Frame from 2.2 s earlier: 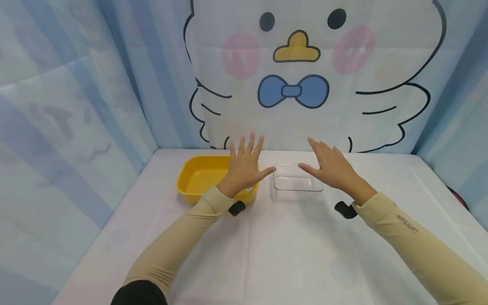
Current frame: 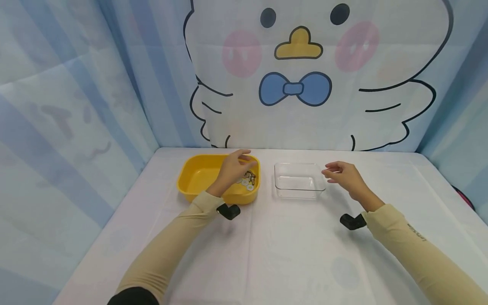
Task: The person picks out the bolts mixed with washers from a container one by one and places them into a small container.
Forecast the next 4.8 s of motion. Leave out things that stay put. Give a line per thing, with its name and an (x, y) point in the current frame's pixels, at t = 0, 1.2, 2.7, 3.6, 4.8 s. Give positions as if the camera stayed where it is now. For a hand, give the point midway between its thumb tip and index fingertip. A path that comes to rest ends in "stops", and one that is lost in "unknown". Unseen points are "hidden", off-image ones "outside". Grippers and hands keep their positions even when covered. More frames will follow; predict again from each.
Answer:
left hand: (255, 157) (251, 166) (254, 176) (253, 180) (257, 180)

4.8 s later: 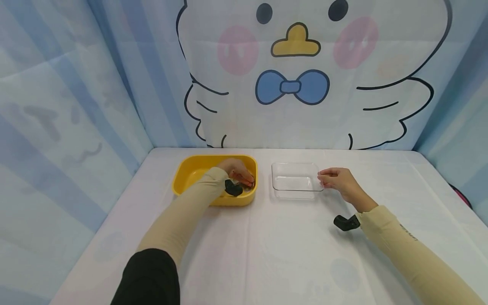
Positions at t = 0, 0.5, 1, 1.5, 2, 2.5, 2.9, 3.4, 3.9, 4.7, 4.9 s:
silver metal bolt: hidden hidden hidden (252, 166) (251, 161) (251, 153) (252, 152) (259, 150) (275, 154) (295, 164) (298, 168)
left hand: (254, 181) (255, 179) (255, 173) (255, 168) (253, 162) (254, 155) (254, 153) (261, 151) (277, 155) (297, 165) (300, 169)

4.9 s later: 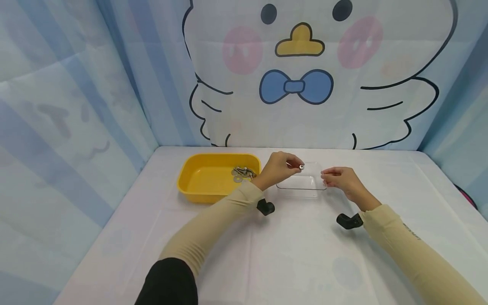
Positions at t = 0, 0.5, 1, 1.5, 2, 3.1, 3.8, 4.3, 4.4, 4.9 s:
silver metal bolt: (301, 167) (303, 171) (303, 173) (300, 194) stops
left hand: (303, 168) (305, 172) (304, 174) (303, 172) (300, 169) (292, 164) (278, 154) (261, 158) (259, 160) (256, 163)

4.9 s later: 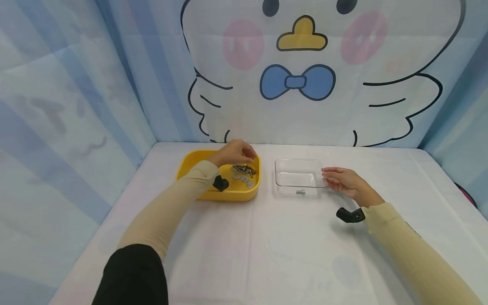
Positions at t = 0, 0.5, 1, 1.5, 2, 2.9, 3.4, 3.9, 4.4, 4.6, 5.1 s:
left hand: (256, 161) (256, 165) (253, 170) (253, 172) (252, 176) (252, 178) (252, 179) (250, 178) (250, 177) (250, 177) (250, 173)

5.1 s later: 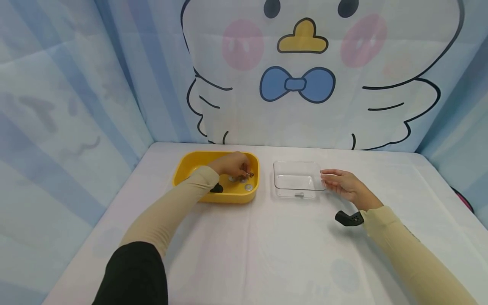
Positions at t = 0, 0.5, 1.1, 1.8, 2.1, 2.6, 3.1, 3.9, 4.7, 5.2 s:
silver metal bolt: (247, 175) (246, 172) (245, 167) (246, 159) (247, 156) (246, 154) (249, 152) (269, 156) (293, 165) (296, 170)
left hand: (249, 175) (247, 172) (246, 167) (248, 160) (248, 157) (247, 155) (250, 153) (271, 157) (293, 166) (297, 170)

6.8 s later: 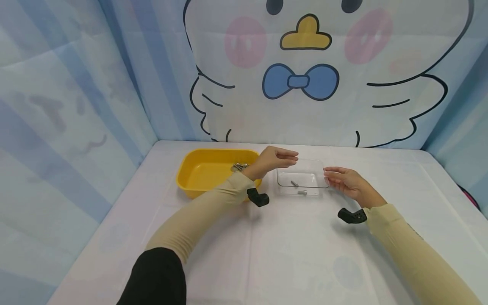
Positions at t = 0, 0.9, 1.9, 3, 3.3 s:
left hand: (297, 159) (261, 151) (242, 155) (237, 165) (237, 165)

